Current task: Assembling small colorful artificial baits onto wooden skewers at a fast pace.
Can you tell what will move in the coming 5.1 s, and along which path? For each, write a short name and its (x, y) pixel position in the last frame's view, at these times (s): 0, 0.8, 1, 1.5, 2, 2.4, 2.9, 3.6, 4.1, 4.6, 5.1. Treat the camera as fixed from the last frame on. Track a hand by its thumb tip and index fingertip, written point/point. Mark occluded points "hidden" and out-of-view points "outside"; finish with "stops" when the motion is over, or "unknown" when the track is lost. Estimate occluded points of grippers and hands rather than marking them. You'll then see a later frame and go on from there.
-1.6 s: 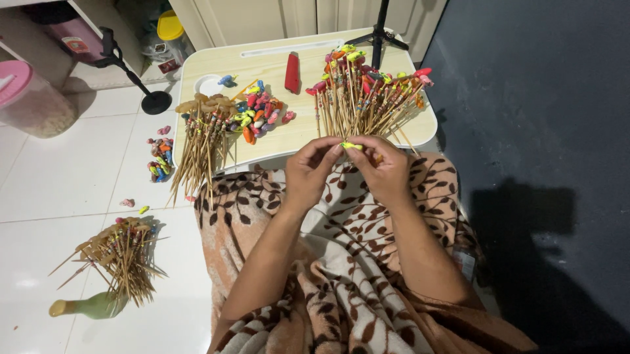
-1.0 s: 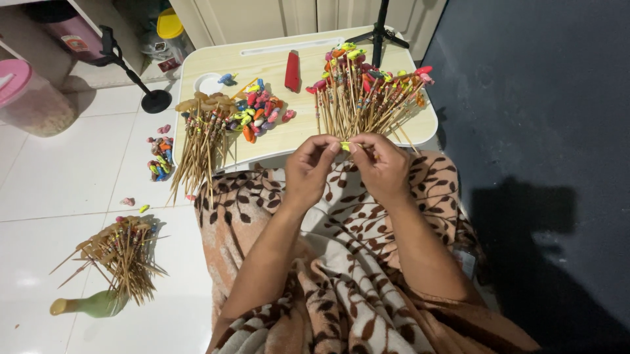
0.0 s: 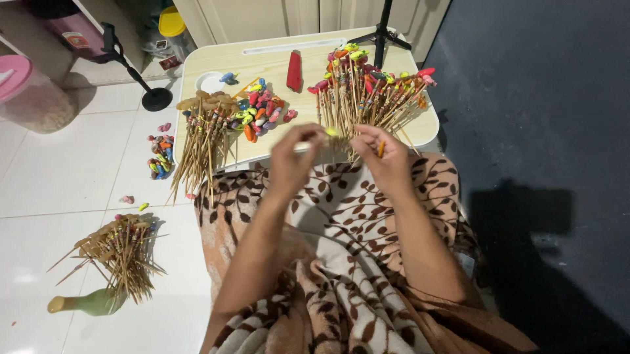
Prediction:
neon yellow rubber bait: hidden hidden hidden hidden hidden hidden hidden (355, 29) (331, 112) (337, 116) (335, 136)
thin orange stick tool: (381, 149) (398, 141) (396, 140) (381, 112) (368, 92) (360, 83) (362, 84) (367, 84) (381, 146) (391, 144) (359, 139)
wooden skewer: hidden hidden hidden hidden hidden hidden hidden (354, 78) (355, 148) (369, 156) (381, 107)
left hand: (324, 138)/(323, 131) (247, 101)/(247, 97) (301, 114)/(298, 108) (289, 115)/(288, 111) (290, 116)/(290, 114) (289, 116)/(290, 114) (290, 116)/(290, 114) (292, 118)/(293, 115) (292, 118)/(293, 115) (335, 122)/(345, 106) (339, 142)/(335, 120)
right hand: (355, 142)/(357, 127) (370, 134)/(376, 120) (369, 135)/(374, 121) (359, 111)/(364, 100) (351, 94)/(357, 87) (346, 86)/(347, 86) (351, 86)/(351, 87) (357, 69)/(350, 65) (355, 139)/(348, 135) (363, 141)/(355, 130) (362, 145)/(359, 130)

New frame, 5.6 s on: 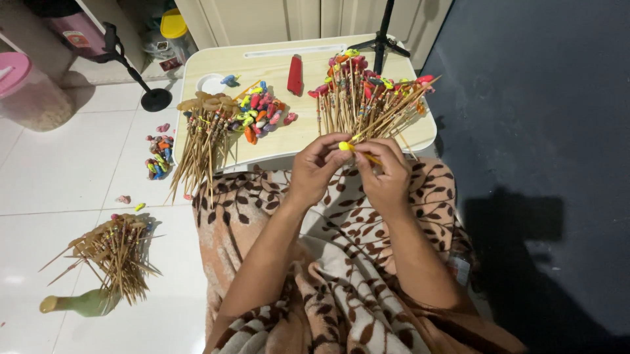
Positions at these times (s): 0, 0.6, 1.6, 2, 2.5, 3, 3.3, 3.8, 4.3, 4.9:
neon yellow rubber bait: (345, 147) (345, 148) (343, 144) (345, 147) (341, 146) (329, 146) (337, 153) (289, 134) (273, 130) (286, 129)
wooden skewer: (394, 111) (393, 120) (401, 126) (395, 116) (397, 122) (390, 153) (398, 134) (346, 132) (310, 124) (316, 123)
left hand: (348, 155)/(346, 135) (349, 157)/(345, 138) (348, 151)/(348, 135) (349, 155)/(352, 138) (346, 152)/(351, 137) (331, 150)/(338, 140) (344, 158)/(348, 151) (296, 133)/(298, 131) (274, 131)/(271, 120) (287, 131)/(283, 116)
right hand: (357, 150)/(355, 147) (358, 152)/(360, 150) (353, 152)/(356, 146) (355, 154)/(361, 148) (350, 155)/(354, 150) (372, 139)/(362, 135) (364, 142)/(350, 142) (375, 136)/(378, 127) (310, 142)/(311, 145) (333, 135)/(325, 129)

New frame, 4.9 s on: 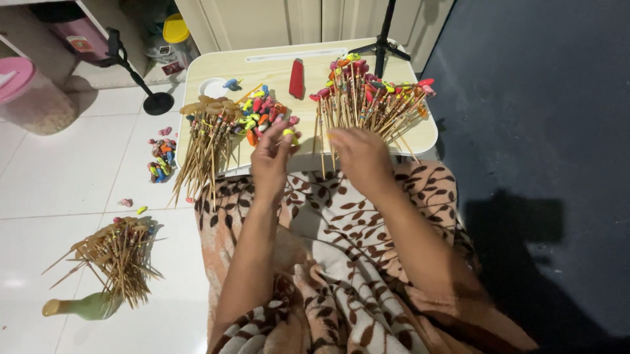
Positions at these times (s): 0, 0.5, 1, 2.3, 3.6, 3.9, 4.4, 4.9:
neon yellow rubber bait: (288, 134) (328, 144) (335, 151) (341, 154) (343, 152) (345, 155) (346, 163) (327, 155)
left hand: (289, 137)/(285, 121) (326, 148)/(328, 131) (337, 157)/(337, 142) (343, 160)/(342, 149) (342, 160)/(342, 147) (349, 164)/(352, 147) (350, 172)/(354, 149) (321, 157)/(327, 148)
right hand: (334, 139)/(327, 134) (337, 154)/(339, 148) (342, 161)/(344, 152) (351, 159)/(358, 155) (348, 161)/(350, 151) (349, 160)/(351, 151) (351, 154)/(353, 153) (370, 144)/(359, 151)

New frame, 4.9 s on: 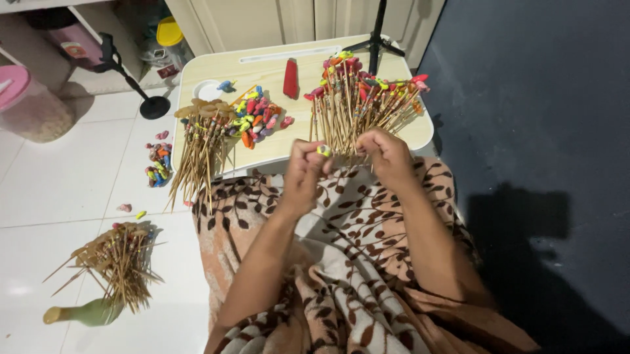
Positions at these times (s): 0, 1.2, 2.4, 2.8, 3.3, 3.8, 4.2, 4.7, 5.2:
neon yellow rubber bait: (324, 150) (347, 150) (352, 149) (354, 154) (346, 162) (347, 162) (356, 154) (352, 151) (368, 142)
thin orange stick tool: hidden (357, 168) hidden (379, 156) (379, 156) (374, 154) (378, 146) (378, 150) (393, 141)
left hand: (318, 153)/(323, 144) (343, 153)/(349, 147) (338, 145)/(339, 135) (348, 157)/(353, 143) (348, 166)/(355, 155) (352, 172)/(355, 154) (347, 160)/(351, 142) (342, 155)/(346, 143) (309, 140)/(308, 130)
right hand: (367, 140)/(356, 146) (340, 159)/(356, 166) (345, 153)/(347, 125) (355, 155)/(353, 146) (349, 165)/(357, 157) (351, 159)/(350, 154) (358, 152)/(357, 149) (354, 152)/(357, 149) (369, 144)/(374, 140)

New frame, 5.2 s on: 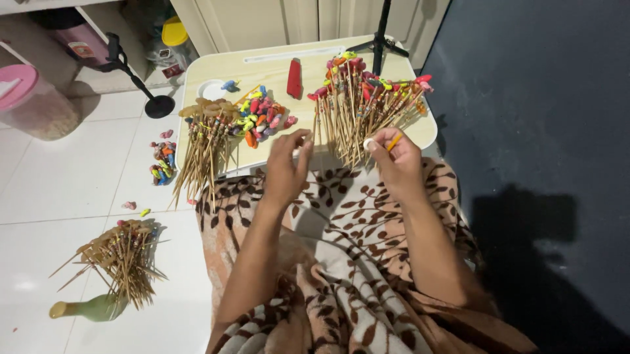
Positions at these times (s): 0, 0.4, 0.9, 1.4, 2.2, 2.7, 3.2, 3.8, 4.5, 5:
neon yellow rubber bait: (368, 144) (368, 147) (364, 147) (354, 149) (347, 158) (348, 162) (349, 166) (354, 141) (358, 153) (354, 147)
thin orange stick tool: (394, 143) (393, 145) (389, 146) (380, 150) (370, 161) (370, 159) (374, 162) (384, 158) hidden hidden
left hand: (310, 143)/(308, 132) (226, 122)/(225, 114) (221, 114)/(215, 107) (286, 122)/(282, 118) (351, 164)/(345, 156) (347, 169)/(336, 160) (352, 172)/(345, 163) (354, 148)/(351, 136) (350, 158)/(353, 152) (347, 152)/(348, 147)
right hand: (369, 146)/(374, 141) (369, 148)/(373, 143) (365, 147)/(368, 142) (356, 151)/(360, 147) (347, 161)/(347, 157) (355, 164)/(349, 162) (357, 164)/(348, 166) (359, 152)/(356, 142) (348, 164)/(351, 144) (359, 155)/(361, 146)

